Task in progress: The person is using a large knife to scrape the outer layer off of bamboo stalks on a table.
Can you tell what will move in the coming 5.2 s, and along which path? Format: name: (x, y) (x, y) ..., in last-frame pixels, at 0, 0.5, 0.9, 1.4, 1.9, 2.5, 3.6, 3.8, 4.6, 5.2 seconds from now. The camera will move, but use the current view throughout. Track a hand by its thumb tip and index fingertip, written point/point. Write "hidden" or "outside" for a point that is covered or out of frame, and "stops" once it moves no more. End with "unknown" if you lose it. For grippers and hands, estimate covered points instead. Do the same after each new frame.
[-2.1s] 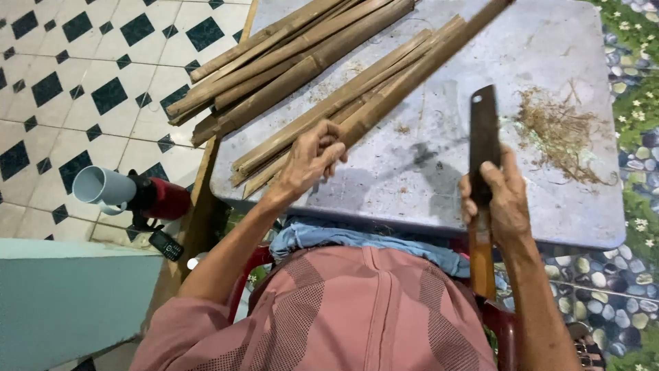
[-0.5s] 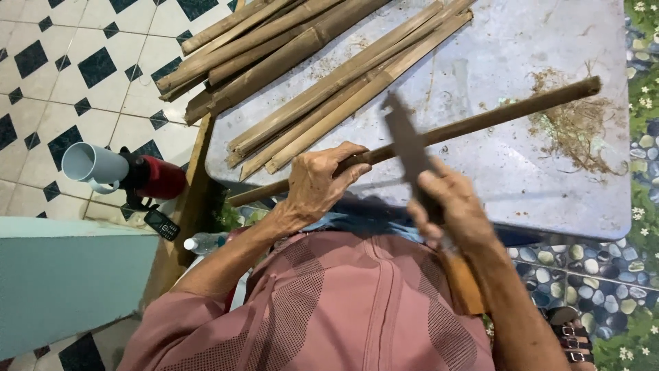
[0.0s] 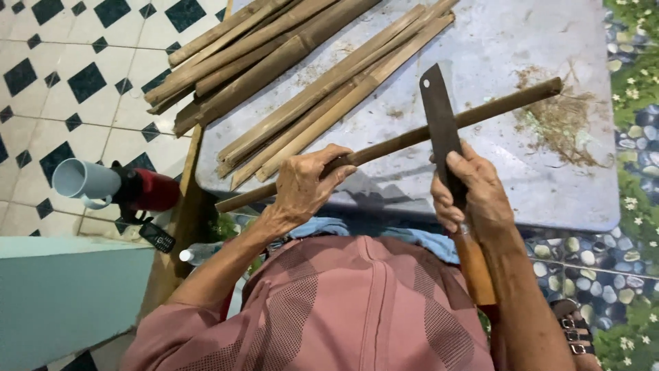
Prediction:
large knife with wooden handle: (456, 183) (489, 175) (451, 184) (500, 167) (432, 189) (491, 169) (440, 191) (398, 210) (413, 197) (421, 190)
split bamboo stalk: (389, 146) (384, 145) (374, 146) (359, 149) (371, 149) (353, 151) (378, 127) (390, 133) (384, 142) (382, 143)
left hand: (349, 163)/(351, 156) (344, 159)/(345, 152) (338, 159)/(337, 151) (328, 161)/(328, 152) (335, 166)/(334, 157) (320, 165)/(320, 157) (340, 160)/(341, 156) (352, 163)/(344, 169) (345, 168)/(344, 166) (343, 171)/(342, 171)
right hand: (449, 152)/(428, 144) (487, 141)/(466, 141) (447, 154)/(430, 140) (508, 132)/(489, 132) (424, 163)/(406, 156) (490, 144)/(472, 142) (431, 158)/(417, 150) (381, 180)/(368, 181) (402, 168)/(386, 160) (411, 162)/(396, 147)

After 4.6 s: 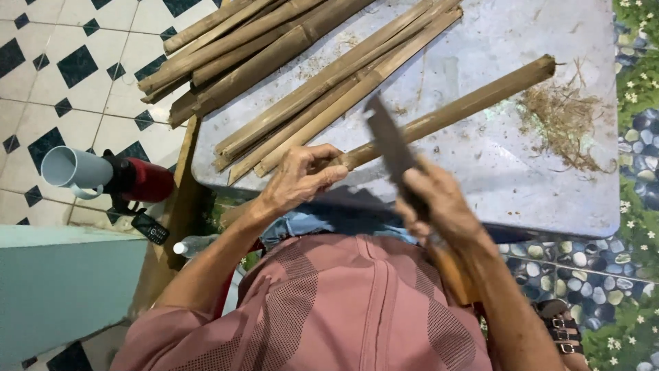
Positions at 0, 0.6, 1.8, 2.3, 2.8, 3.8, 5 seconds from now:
large knife with wooden handle: (418, 200) (426, 193) (451, 191) (428, 201) (399, 219) stops
split bamboo stalk: (389, 142) (387, 144) (367, 150) (375, 150) (386, 156) (370, 163) (363, 163)
left hand: (349, 167)/(347, 165) (346, 170)/(345, 170) (349, 171)/(344, 168) (345, 174)/(340, 156) (347, 172)/(345, 163) (346, 177)/(339, 162) (335, 179)/(332, 169)
right hand: (408, 170)/(391, 161) (418, 164)/(402, 148) (453, 149)/(453, 125) (421, 168)/(427, 129) (381, 192)/(379, 151) (379, 185)/(373, 166) (378, 190)/(376, 154)

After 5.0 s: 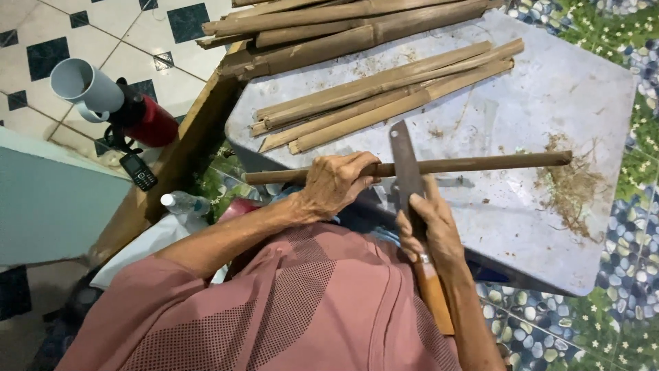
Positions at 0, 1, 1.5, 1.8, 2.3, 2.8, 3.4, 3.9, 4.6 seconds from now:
large knife with wooden handle: (418, 227) (436, 218) (431, 222) (432, 220) (440, 214) (426, 224) (424, 221) (418, 224) (445, 216)
split bamboo stalk: (408, 168) (426, 161) (440, 164) (441, 161) (453, 164) (435, 160) stops
left hand: (375, 174)/(377, 165) (378, 177)/(376, 159) (382, 180)/(380, 166) (383, 178)/(382, 165) stops
right hand: (411, 196)/(415, 164) (434, 188)/(439, 161) (425, 195)/(431, 159) (427, 192)/(430, 161) (440, 186)/(433, 168) (426, 192)/(432, 162) (423, 193)/(409, 176) (411, 195)/(396, 191) (447, 185)/(431, 182)

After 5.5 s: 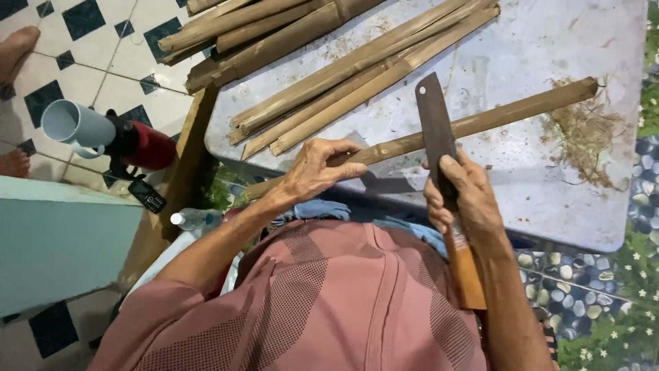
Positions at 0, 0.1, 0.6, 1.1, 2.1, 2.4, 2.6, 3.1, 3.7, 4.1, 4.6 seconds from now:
large knife with wooden handle: (448, 191) (430, 201) (424, 204) (425, 201) (419, 202) (438, 193) (409, 205) (458, 185) (442, 193) (484, 182) (468, 184)
split bamboo stalk: (421, 140) (424, 141) (425, 144) (422, 142) (409, 147) (405, 144) (413, 144) (407, 145) (398, 138) (363, 138) (366, 137)
left hand: (368, 167)/(364, 155) (368, 165)/(364, 154) (366, 167)/(361, 154) (363, 164)/(361, 154) (356, 166)/(356, 160) (354, 164)/(355, 158) (354, 160)/(357, 149) (357, 165)/(358, 161) (354, 157)/(355, 151) (341, 150)/(339, 150) (348, 153)/(341, 137)
right hand: (443, 158)/(426, 158) (424, 170)/(408, 163) (412, 178)/(393, 166) (418, 172)/(402, 159) (411, 168)/(395, 161) (435, 158)/(419, 158) (394, 176)/(379, 173) (455, 151)/(438, 155) (437, 157)/(420, 159) (502, 145)/(486, 139) (477, 149)/(469, 145)

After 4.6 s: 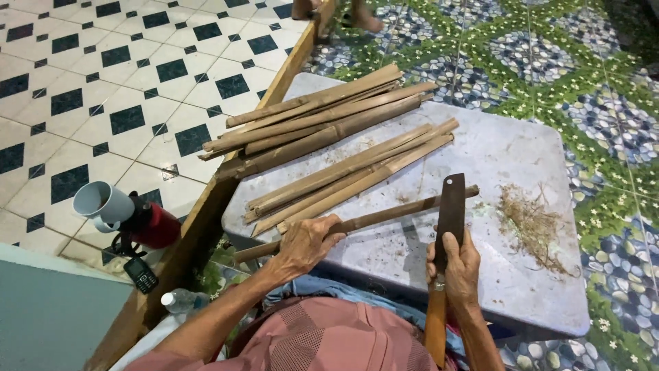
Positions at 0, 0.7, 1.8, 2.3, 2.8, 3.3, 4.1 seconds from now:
large knife with wooden handle: (443, 264) (442, 266) (439, 265) (439, 264) (440, 265) (439, 264) (411, 279)
split bamboo stalk: (358, 223) (353, 225) (356, 224) (356, 222) (358, 222) (357, 224) (384, 210)
left hand: (343, 235)/(338, 222) (342, 235)/(337, 229) (342, 234)/(338, 226) (341, 233)/(338, 227) (342, 233)/(338, 228) (341, 233)/(337, 229) (345, 233)/(340, 235)
right hand: (446, 235)/(440, 232) (444, 233)/(434, 230) (442, 234)/(432, 229) (442, 233)/(432, 229) (442, 234)/(431, 230) (443, 236)/(432, 232) (399, 249)/(393, 216)

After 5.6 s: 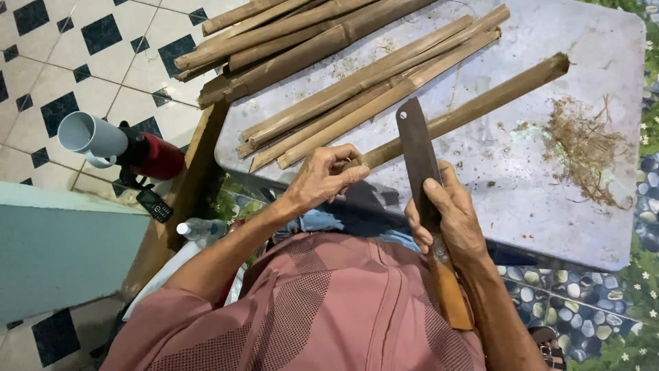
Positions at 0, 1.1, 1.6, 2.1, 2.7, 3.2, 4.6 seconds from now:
large knife with wooden handle: (431, 213) (438, 211) (428, 216) (423, 217) (446, 204) (413, 218) (447, 207)
split bamboo stalk: (412, 140) (424, 150) (430, 146) (430, 147) (429, 147) (435, 150) (421, 156)
left hand: (368, 168)/(364, 171) (370, 175)/(360, 178) (372, 176)/(362, 185) (370, 172)/(359, 180) (370, 173)/(363, 180) (377, 175)/(369, 181) (365, 179)/(357, 185)
right hand: (428, 181)/(417, 160) (435, 176)/(417, 168) (423, 183)/(406, 174) (416, 184)/(397, 175) (441, 174)/(422, 165) (401, 190)/(382, 182) (446, 173)/(427, 163)

